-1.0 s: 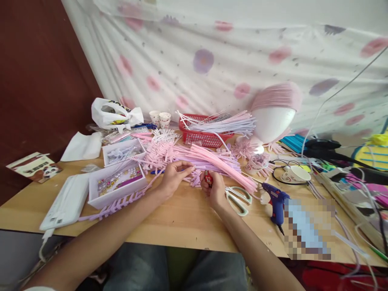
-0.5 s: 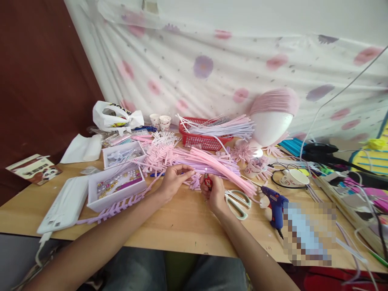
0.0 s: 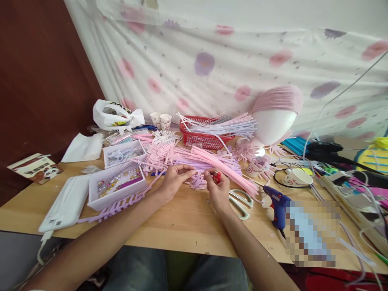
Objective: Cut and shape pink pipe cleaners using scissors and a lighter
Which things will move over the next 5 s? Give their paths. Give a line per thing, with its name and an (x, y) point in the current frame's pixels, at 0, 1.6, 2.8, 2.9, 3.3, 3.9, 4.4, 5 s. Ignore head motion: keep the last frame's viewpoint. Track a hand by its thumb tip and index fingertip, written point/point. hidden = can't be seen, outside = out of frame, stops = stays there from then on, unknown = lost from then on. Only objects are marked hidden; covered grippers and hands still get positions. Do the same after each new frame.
red lighter: (216, 178) (217, 177) (216, 177) (209, 182) (189, 193) (179, 206) (185, 205) (185, 205)
right hand: (206, 172)/(206, 178) (209, 171)/(207, 179) (208, 173)/(214, 185) (202, 178)/(208, 189) (187, 194)/(189, 196) (179, 206)/(181, 202) (200, 185)/(193, 178) (198, 185)/(193, 176)

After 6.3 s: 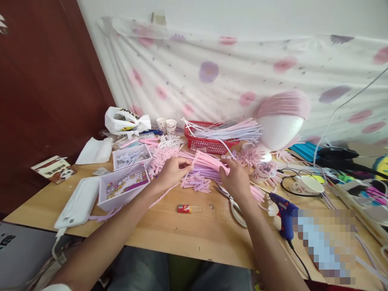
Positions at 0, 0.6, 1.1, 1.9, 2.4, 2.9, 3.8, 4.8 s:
white-handled scissors: (234, 205) (234, 205) (234, 205) (234, 205) (234, 205) (234, 205) (235, 203) (236, 195)
pink pipe cleaner piece: (194, 161) (183, 170) (182, 168) (191, 177) (190, 179) (196, 173) (196, 176) (210, 193)
left hand: (194, 169)/(193, 172) (190, 166)/(187, 172) (187, 161)/(187, 165) (196, 174)/(195, 181) (196, 175)/(195, 181) (196, 175)/(195, 179) (197, 177)/(196, 181) (208, 194)/(204, 201)
right hand: (224, 168)/(220, 163) (201, 173)/(199, 174) (194, 178)/(191, 179) (198, 165)/(199, 166) (198, 166)/(199, 168) (197, 166)/(198, 171) (239, 202)/(234, 196) (222, 195)/(231, 187)

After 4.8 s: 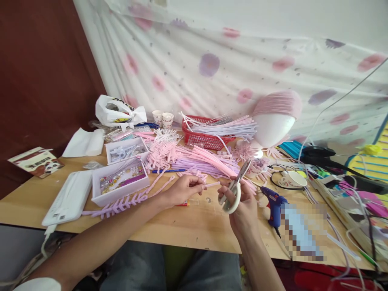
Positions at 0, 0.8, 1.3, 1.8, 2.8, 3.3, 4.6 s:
white-handled scissors: (235, 188) (231, 188) (222, 212) (219, 213) (226, 210) (235, 211) (240, 203)
pink pipe cleaner piece: (210, 186) (210, 184) (213, 184) (211, 194) (198, 188) (198, 184) (195, 179)
left hand: (208, 188)/(204, 194) (206, 187)/(204, 189) (208, 187)/(205, 188) (209, 197)/(208, 198) (207, 183)/(204, 183) (204, 176)/(200, 176) (200, 171)/(196, 168)
right hand: (222, 188)/(230, 180) (225, 185)/(230, 183) (208, 212)/(211, 205) (206, 209)/(208, 204) (215, 205)/(212, 204) (224, 208)/(225, 201) (206, 171)/(204, 173)

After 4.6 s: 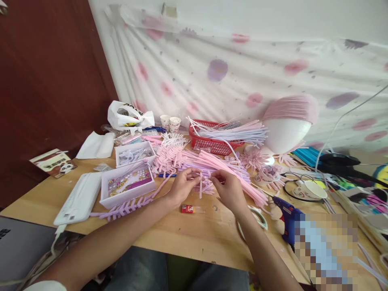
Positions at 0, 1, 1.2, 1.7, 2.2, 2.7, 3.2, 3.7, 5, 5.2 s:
white-handled scissors: (253, 219) (253, 219) (253, 219) (253, 219) (253, 219) (253, 219) (239, 210) (242, 219) (218, 219) (218, 219)
pink pipe cleaner piece: (201, 185) (200, 182) (200, 182) (198, 179) (199, 178) (208, 189) (210, 189) (206, 187) (215, 198) (215, 198)
left hand: (206, 177)/(202, 173) (203, 174)/(201, 170) (203, 175)/(201, 170) (200, 170)/(197, 166) (197, 173)/(196, 168) (211, 192)/(215, 192) (208, 190)/(209, 192) (206, 188)/(208, 188) (214, 201)/(214, 203) (213, 201)/(214, 203)
right hand: (212, 177)/(211, 179) (201, 178)/(200, 180) (200, 179)/(201, 181) (199, 181)/(200, 189) (205, 187)/(205, 193) (215, 192)/(211, 195) (235, 206)/(233, 195) (248, 227)/(245, 215) (211, 212)/(211, 208) (212, 213)/(210, 208)

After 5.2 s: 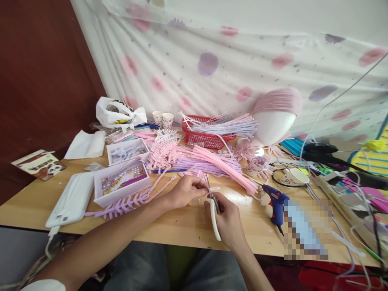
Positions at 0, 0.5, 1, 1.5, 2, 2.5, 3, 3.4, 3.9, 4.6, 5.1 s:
red lighter: (188, 202) (188, 202) (188, 202) (188, 202) (188, 202) (188, 202) (188, 202) (188, 202) (208, 171) (206, 169) (207, 167)
white-handled scissors: (213, 208) (214, 211) (236, 203) (245, 210) (234, 203) (241, 199) stops
pink pipe cleaner piece: (210, 189) (209, 195) (183, 158) (179, 158) (185, 160) (196, 166) (198, 165) (189, 161) (194, 159) (197, 161) (197, 161)
left hand: (208, 193)/(209, 194) (210, 195)/(211, 197) (192, 159)/(190, 159) (181, 152)/(182, 155) (189, 156)/(187, 159) (199, 173)/(198, 165) (197, 169)/(196, 167) (193, 162)/(193, 161) (192, 160)/(191, 159) (195, 163)/(192, 162) (196, 164)/(192, 163)
right hand: (207, 204)/(206, 199) (208, 206)/(207, 204) (239, 204)/(239, 204) (215, 177)/(215, 180) (238, 207)/(237, 214) (215, 187)/(214, 179) (201, 165)/(200, 169) (193, 194)/(190, 192) (208, 166)/(203, 175) (206, 163)/(203, 173) (208, 160)/(202, 172)

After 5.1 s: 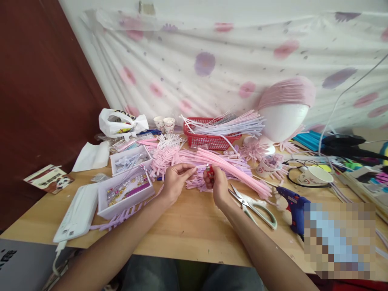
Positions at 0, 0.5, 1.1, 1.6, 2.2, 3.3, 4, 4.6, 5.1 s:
red lighter: (210, 173) (221, 172) (214, 174) (208, 176) (219, 173) (217, 175) (209, 179) (209, 177) (218, 174)
left hand: (198, 170)/(195, 168) (197, 167)/(195, 168) (196, 166)/(194, 168) (198, 168)/(195, 168) (198, 168)/(196, 169) (201, 174)/(202, 172) (198, 170)/(197, 168) stops
right hand: (212, 164)/(207, 177) (206, 167)/(205, 169) (217, 163)/(211, 175) (210, 168)/(208, 180) (208, 167)/(207, 174) (202, 170)/(201, 172) (211, 167)/(210, 179) (210, 169)/(209, 180) (206, 169)/(205, 171)

